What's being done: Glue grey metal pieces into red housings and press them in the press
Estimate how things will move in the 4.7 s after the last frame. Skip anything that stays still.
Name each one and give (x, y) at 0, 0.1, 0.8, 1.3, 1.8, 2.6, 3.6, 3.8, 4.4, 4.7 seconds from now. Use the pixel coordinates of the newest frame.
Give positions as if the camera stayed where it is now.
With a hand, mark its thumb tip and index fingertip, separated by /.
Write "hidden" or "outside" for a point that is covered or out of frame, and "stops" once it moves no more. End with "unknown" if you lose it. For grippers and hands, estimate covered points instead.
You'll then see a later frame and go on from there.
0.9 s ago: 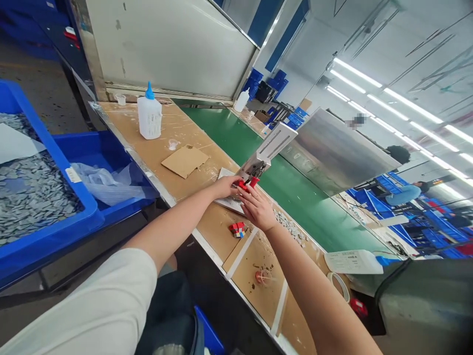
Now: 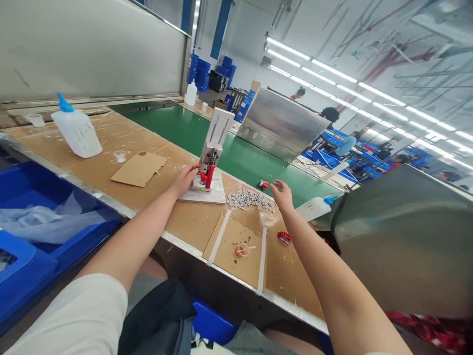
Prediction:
red housing with blue and white parts: (284, 238) (284, 238) (266, 217) (250, 208) (250, 212) (249, 219) (247, 212) stops
thin glue applicator stick: (249, 248) (249, 248) (249, 248) (246, 247) (256, 244) (268, 224) (250, 246) stops
small grey metal piece: hidden hidden hidden hidden hidden hidden (272, 207) (260, 213) (259, 214) hidden
left hand: (198, 169)/(202, 167) (196, 167)/(199, 166) (269, 225)/(270, 212) (261, 213)/(255, 207) unknown
right hand: (269, 184)/(272, 182) (275, 190)/(275, 189) (271, 221)/(270, 218) (250, 246)/(258, 255) (265, 238)/(272, 250) (278, 222)/(279, 237) (270, 209)/(270, 211) (263, 213)/(260, 213) (261, 214)/(257, 214) (258, 214)/(255, 215)

